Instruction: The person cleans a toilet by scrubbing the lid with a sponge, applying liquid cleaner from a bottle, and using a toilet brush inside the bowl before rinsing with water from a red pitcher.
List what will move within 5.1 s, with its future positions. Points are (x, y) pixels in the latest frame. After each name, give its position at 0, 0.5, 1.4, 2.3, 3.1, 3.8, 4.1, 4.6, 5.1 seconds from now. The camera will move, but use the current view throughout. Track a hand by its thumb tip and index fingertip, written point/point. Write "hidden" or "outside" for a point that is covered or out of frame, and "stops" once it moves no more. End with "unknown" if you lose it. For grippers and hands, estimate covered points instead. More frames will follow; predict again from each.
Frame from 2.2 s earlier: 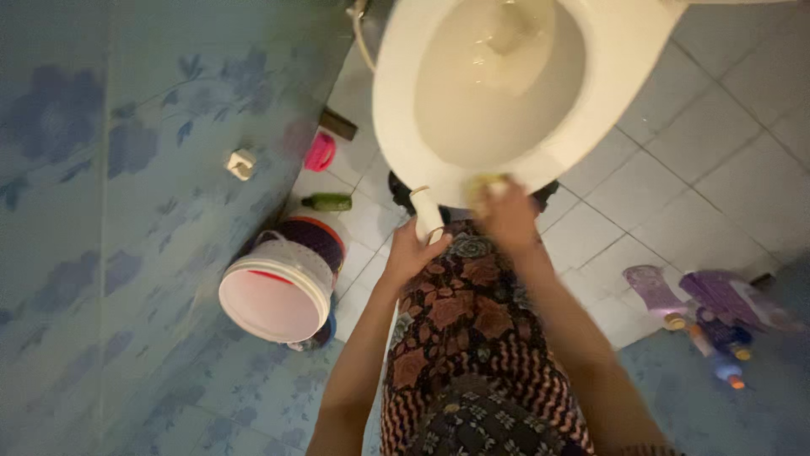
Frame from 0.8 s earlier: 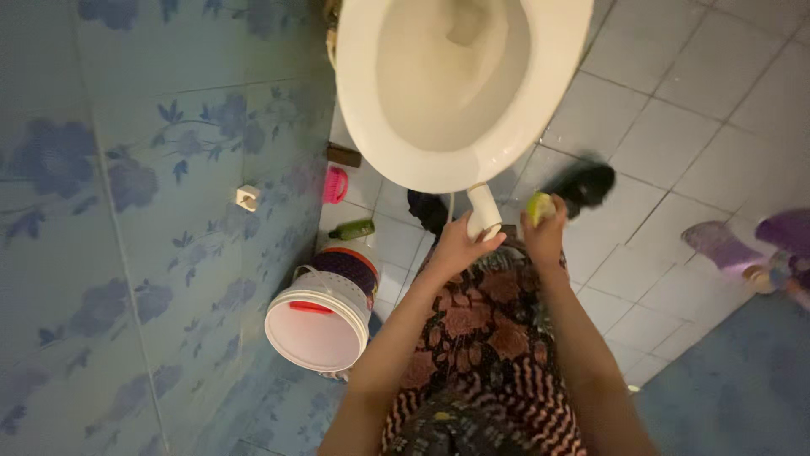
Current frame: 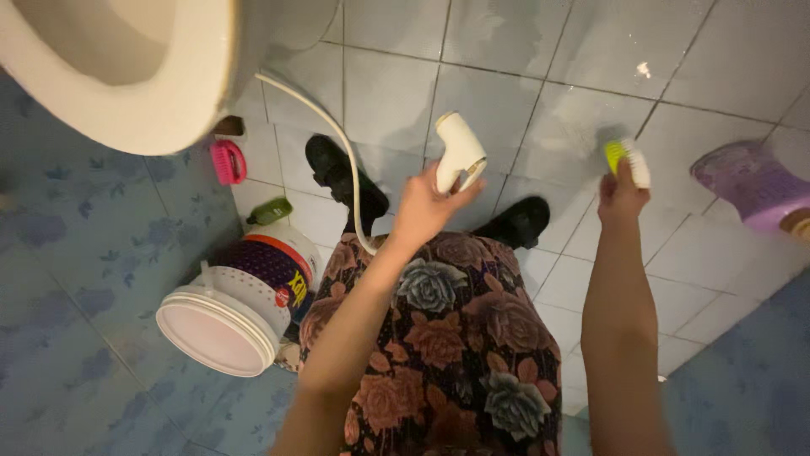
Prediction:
white handheld bidet sprayer: (459, 155) (472, 165) (405, 191) (407, 114) (413, 80) (274, 66) (215, 62) (216, 92) (219, 117)
yellow-green scrub brush with white bristles: (628, 162) (581, 148) (521, 185) stops
left hand: (480, 187)/(459, 184) (491, 206)/(476, 183) (417, 252)/(422, 239) (348, 234)/(371, 201) (352, 178)/(363, 99) (267, 144)/(279, 80) (228, 143)/(237, 78) (235, 160)/(237, 106) (234, 177)/(240, 128)
right hand: (626, 160)/(634, 167) (590, 160)/(587, 153) (422, 176)/(395, 209) (496, 101)/(403, 117) (484, 82)/(414, 101) (305, 56)/(296, 84) (227, 45)/(245, 83) (229, 59)/(238, 101) (224, 83)/(236, 114)

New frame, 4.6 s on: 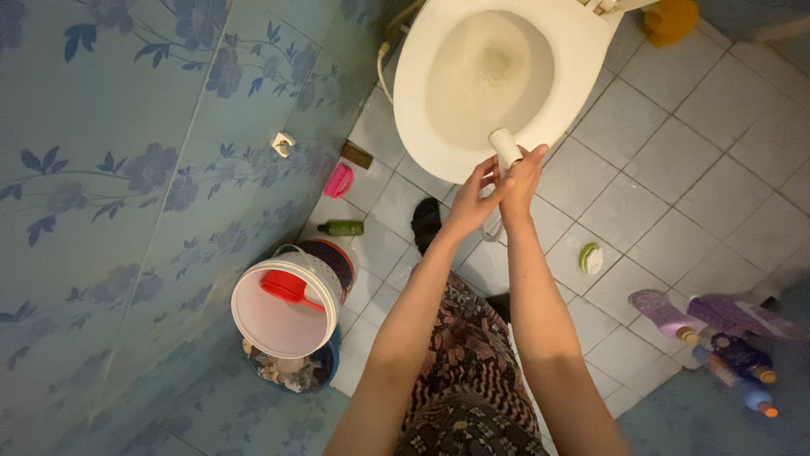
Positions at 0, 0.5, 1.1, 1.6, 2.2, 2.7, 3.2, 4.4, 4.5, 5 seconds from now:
white handheld bidet sprayer: (506, 149) (495, 160) (483, 173) (466, 193) (488, 205) (501, 215) (453, 206) (505, 170) (516, 169) (568, 184)
left hand: (510, 184)/(496, 157) (502, 191)/(489, 168) (490, 203)/(479, 184) (472, 219)/(466, 203) (490, 225)/(489, 216) (497, 233)/(495, 225) (455, 225)/(452, 215) (503, 203)/(496, 176) (512, 201)/(506, 175) (560, 216)/(553, 186)
right hand: (548, 144)/(500, 155) (534, 151)/(492, 161) (519, 165)/(480, 181) (492, 183)/(465, 202) (510, 200)/(490, 217) (517, 211)/(497, 227) (468, 201)/(453, 217) (534, 174)/(496, 181) (546, 175)/(507, 179) (599, 194)/(556, 191)

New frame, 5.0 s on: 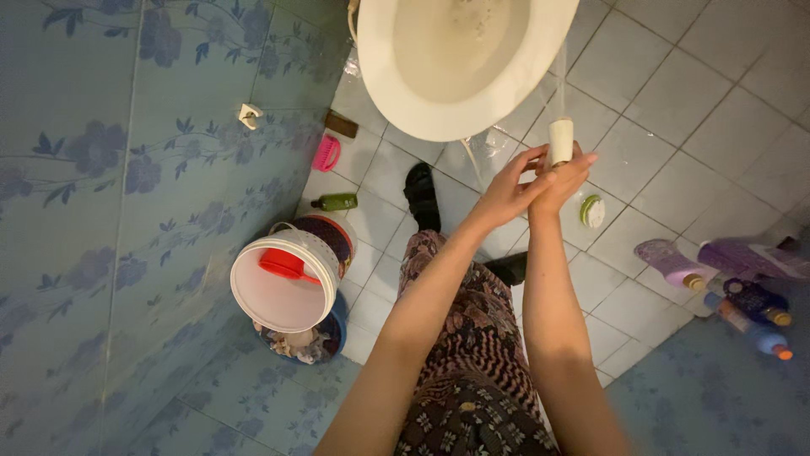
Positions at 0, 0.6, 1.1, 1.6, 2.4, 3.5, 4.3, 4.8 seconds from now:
white handheld bidet sprayer: (561, 142) (519, 131) (545, 134) (543, 128) (549, 125) (503, 171) (477, 153) (559, 164)
left hand: (551, 178)/(544, 146) (515, 170)/(507, 138) (534, 174)/(527, 137) (536, 172)/(526, 133) (541, 168)/(537, 135) (503, 198)/(493, 181) (477, 181)/(475, 167) (534, 194)/(535, 176)
right hand: (594, 150)/(549, 151) (555, 134)/(511, 140) (584, 140)/(532, 138) (584, 137)/(534, 136) (586, 129)/(543, 129) (533, 166)/(497, 179) (509, 143)/(477, 167) (583, 168)/(551, 163)

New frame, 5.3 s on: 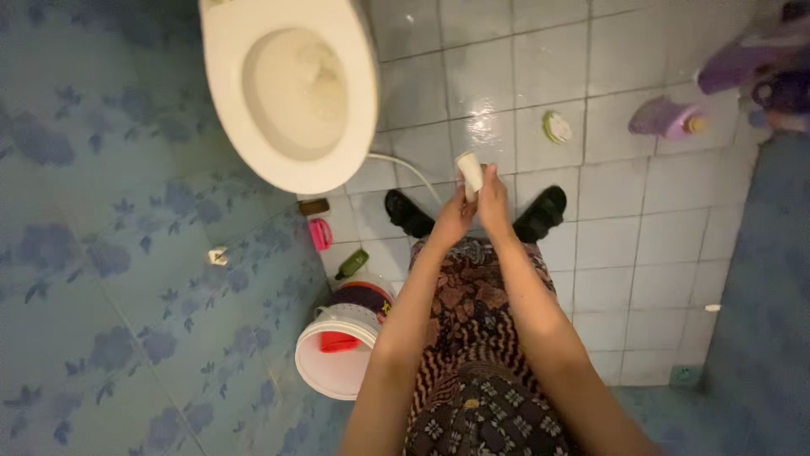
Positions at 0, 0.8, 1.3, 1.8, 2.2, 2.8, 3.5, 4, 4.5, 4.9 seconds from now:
white handheld bidet sprayer: (471, 175) (501, 96) (514, 59) stops
yellow-green scrub brush with white bristles: (557, 127) (550, 131) (527, 133) (383, 75) outside outside outside outside outside outside
left hand: (475, 203)/(466, 189) (514, 123)/(502, 116) (528, 132)/(511, 124) (369, 98)/(393, 82) (319, 116)/(325, 122) (317, 100)/(321, 96) (300, 89)/(314, 87) (239, 25)/(250, 19) outside outside
right hand: (496, 166)/(470, 171) (539, 147)/(563, 127) (529, 151)/(536, 130) (372, 97)/(393, 49) outside outside outside outside outside outside

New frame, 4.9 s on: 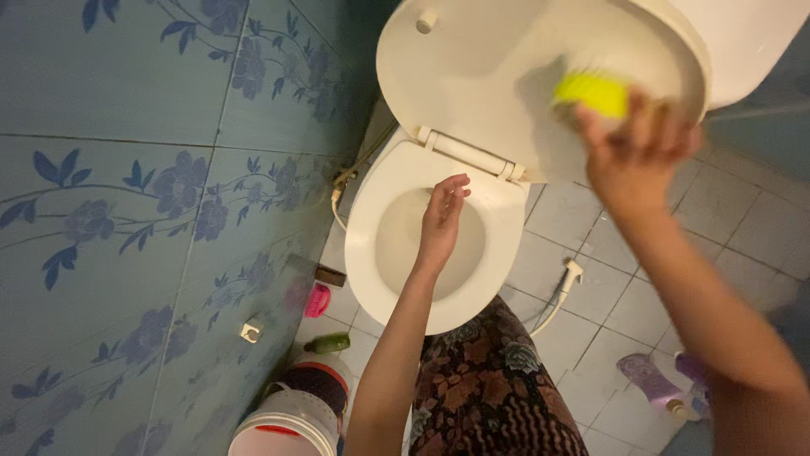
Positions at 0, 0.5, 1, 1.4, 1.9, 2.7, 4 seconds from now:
yellow-green scrub brush with white bristles: (592, 94) (512, 155) (518, 176) (527, 180) (520, 204) (528, 187) (550, 180)
left hand: (458, 191)/(464, 180) (463, 203)/(467, 192) (458, 219)/(464, 210) (455, 225)/(459, 215) (457, 231)/(462, 218) (445, 262)/(452, 251) (425, 282)/(434, 268)
right hand: (597, 142)/(579, 118) (531, 175)/(491, 164) (537, 194)/(499, 179) (541, 209)/(504, 184) (521, 227)/(507, 203) (514, 203)/(531, 167) (543, 203)/(544, 168)

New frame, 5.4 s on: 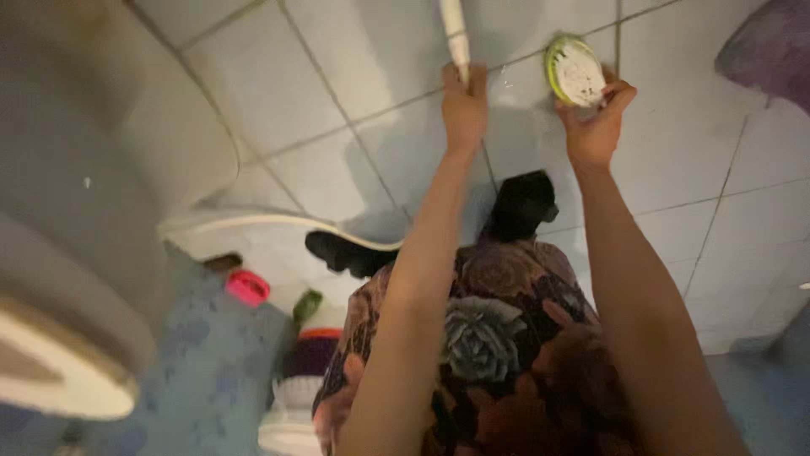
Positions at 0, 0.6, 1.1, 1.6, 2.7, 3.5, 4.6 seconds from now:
white handheld bidet sprayer: (453, 23) (347, 322) outside hidden hidden outside (115, 354)
yellow-green scrub brush with white bristles: (575, 71) (633, 107) stops
left hand: (484, 74)/(477, 81) (405, 380)/(400, 340) outside outside outside outside outside
right hand: (559, 107)/(608, 92) outside/(260, 386) unknown

